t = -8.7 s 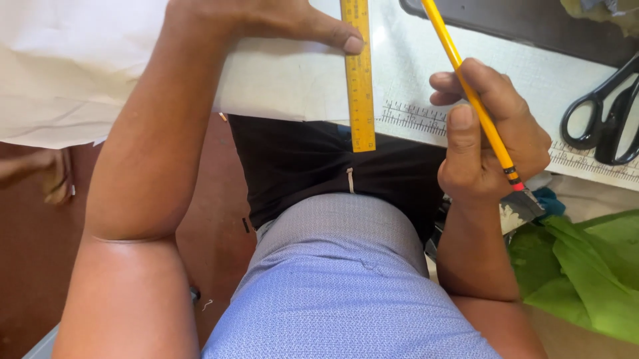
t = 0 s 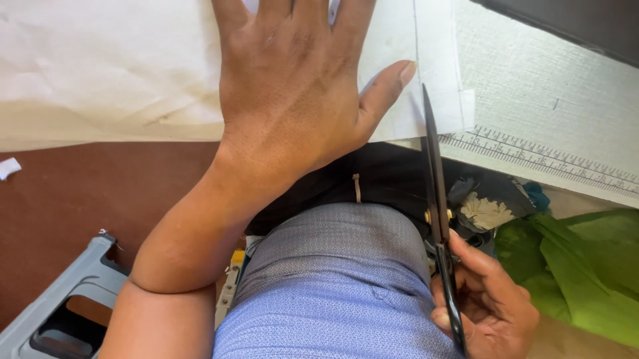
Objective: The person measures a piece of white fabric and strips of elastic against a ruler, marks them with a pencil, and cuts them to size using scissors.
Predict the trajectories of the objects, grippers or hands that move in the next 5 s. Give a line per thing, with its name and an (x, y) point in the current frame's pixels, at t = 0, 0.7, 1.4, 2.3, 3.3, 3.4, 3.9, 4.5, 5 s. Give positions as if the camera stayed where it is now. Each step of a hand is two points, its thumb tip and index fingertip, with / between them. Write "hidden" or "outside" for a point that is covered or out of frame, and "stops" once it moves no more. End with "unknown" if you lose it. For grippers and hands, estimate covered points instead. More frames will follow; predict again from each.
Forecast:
black tailor's scissors: (438, 217) (435, 218) (430, 204) (425, 191) (422, 173) (419, 172) (418, 162) (419, 157) (415, 167)
large white fabric piece: (200, 60) (189, 42) (195, 36) (186, 31) (187, 28) (183, 34) (184, 45) (166, 52) (155, 66)
left hand: (410, 62)/outside (418, 66)/outside (406, 57)/outside (402, 73)/outside (401, 102)/outside (401, 105)/outside (400, 123)/(399, 11) (372, 27)/outside (369, 69)/outside
right hand: (433, 308)/(460, 236) (435, 306)/(454, 238) (429, 294)/(446, 224) (426, 277)/(439, 212) (419, 262)/(433, 193) (419, 260)/(433, 192) (416, 252)/(429, 187) (420, 249)/(430, 183) (416, 257)/(428, 193)

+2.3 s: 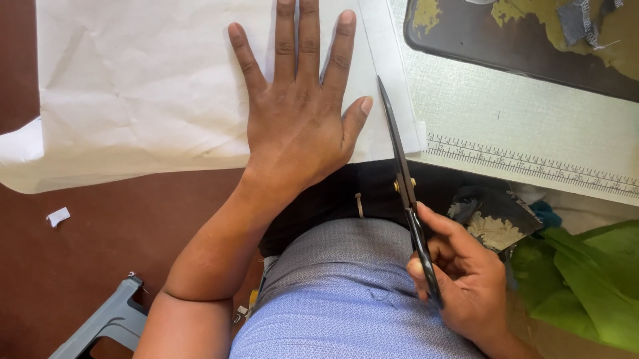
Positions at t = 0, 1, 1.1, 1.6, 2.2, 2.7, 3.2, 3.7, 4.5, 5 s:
black tailor's scissors: (405, 187) (398, 171) (396, 171) (394, 162) (393, 157) (391, 165) (389, 161) (386, 156) (378, 149) (373, 138)
large white fabric piece: (220, 80) (221, 78) (218, 81) (218, 89) (206, 95) (199, 104) (203, 110) (198, 113) hidden hidden
left hand: (373, 97)/(350, 12) (376, 118)/(356, 36) (376, 121)/(356, 39) (378, 135)/(361, 55) (346, 68)/outside (347, 95)/(331, 12) (349, 117)/(337, 40) (351, 139)/(340, 65) unknown
right hand: (414, 260)/(420, 206) (403, 244)/(411, 188) (403, 242)/(412, 187) (400, 236)/(408, 184) (402, 231)/(407, 179) (399, 238)/(406, 187) (397, 234)/(404, 184) (394, 228)/(399, 177) (389, 213)/(389, 169) (381, 203)/(383, 159)

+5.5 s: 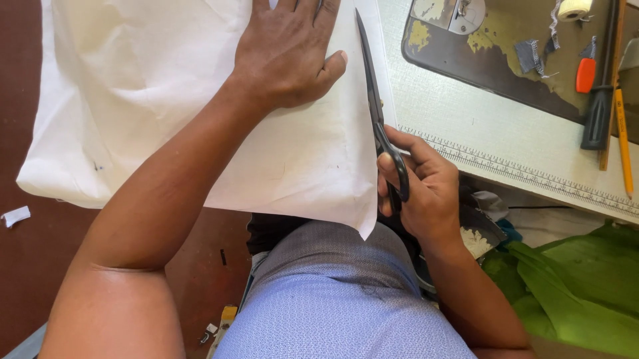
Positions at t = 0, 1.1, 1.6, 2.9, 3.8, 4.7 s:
black tailor's scissors: (375, 108) (368, 69) (366, 57) (374, 26) (494, 98) (458, 103)
large white fabric piece: (205, 88) (208, 67) (212, 66) (210, 69) (236, 78) (144, 228)
left hand: (345, 49)/outside (348, 49)/outside (348, 50)/outside (342, 37)/outside (209, 133)/(219, 65) (163, 257)/(143, 267)
right hand: (384, 158)/(382, 129) (375, 111)/(372, 94) (374, 93)/(366, 82) (383, 55)/(377, 52) (505, 158)/(507, 118) (468, 164)/(479, 117)

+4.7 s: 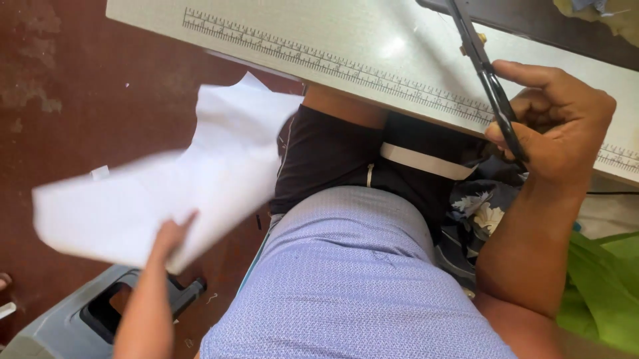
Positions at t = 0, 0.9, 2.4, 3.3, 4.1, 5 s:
black tailor's scissors: (474, 48) (497, 92) (510, 100) (453, 140) (400, 126) (404, 121)
narrow white fabric strip: (427, 163) (427, 163) (432, 149) (381, 203) (353, 131) (349, 116)
left hand: (199, 212)/(184, 220) (254, 200)/(245, 214) (416, 155)/(423, 137) (380, 170)/(385, 168) (340, 77)/(330, 73) (359, 170)/(364, 149)
right hand: (481, 121)/(502, 65) (484, 124)/(504, 72) (498, 114)/(514, 109) (419, 234)/(442, 149) (367, 195)/(405, 138) (381, 180)/(414, 132)

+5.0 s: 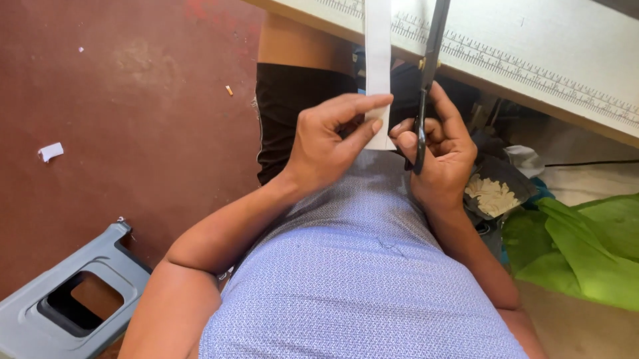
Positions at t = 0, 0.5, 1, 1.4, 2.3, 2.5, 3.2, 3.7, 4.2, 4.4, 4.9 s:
black tailor's scissors: (429, 68) (434, 105) (416, 145) (413, 143) (416, 144) (415, 144) (414, 143) (413, 143) (412, 142) (411, 144) (418, 139)
narrow white fabric strip: (377, 55) (383, 43) (400, 45) (391, 46) (399, 43) (399, 39) (399, 32) (397, 29) (397, 24) (388, 11) outside
left hand: (380, 122)/(389, 96) (384, 49)/(359, 62) (392, 35)/(358, 61) (395, 50)/(365, 65) (400, 57)/(388, 15) (401, 58)/(387, 15) (403, 59)/outside (403, 57)/outside (402, 56)/outside (394, 36)/outside (412, 57)/outside
right hand: (403, 134)/(435, 84) (417, 166)/(424, 159) (412, 218)/(406, 199) (399, 214)/(406, 198) (400, 211)/(405, 198) (398, 211)/(406, 198) (393, 208)/(406, 200) (393, 206)/(407, 201) (390, 205)/(407, 202) (389, 207)/(406, 204) (399, 209)/(406, 198)

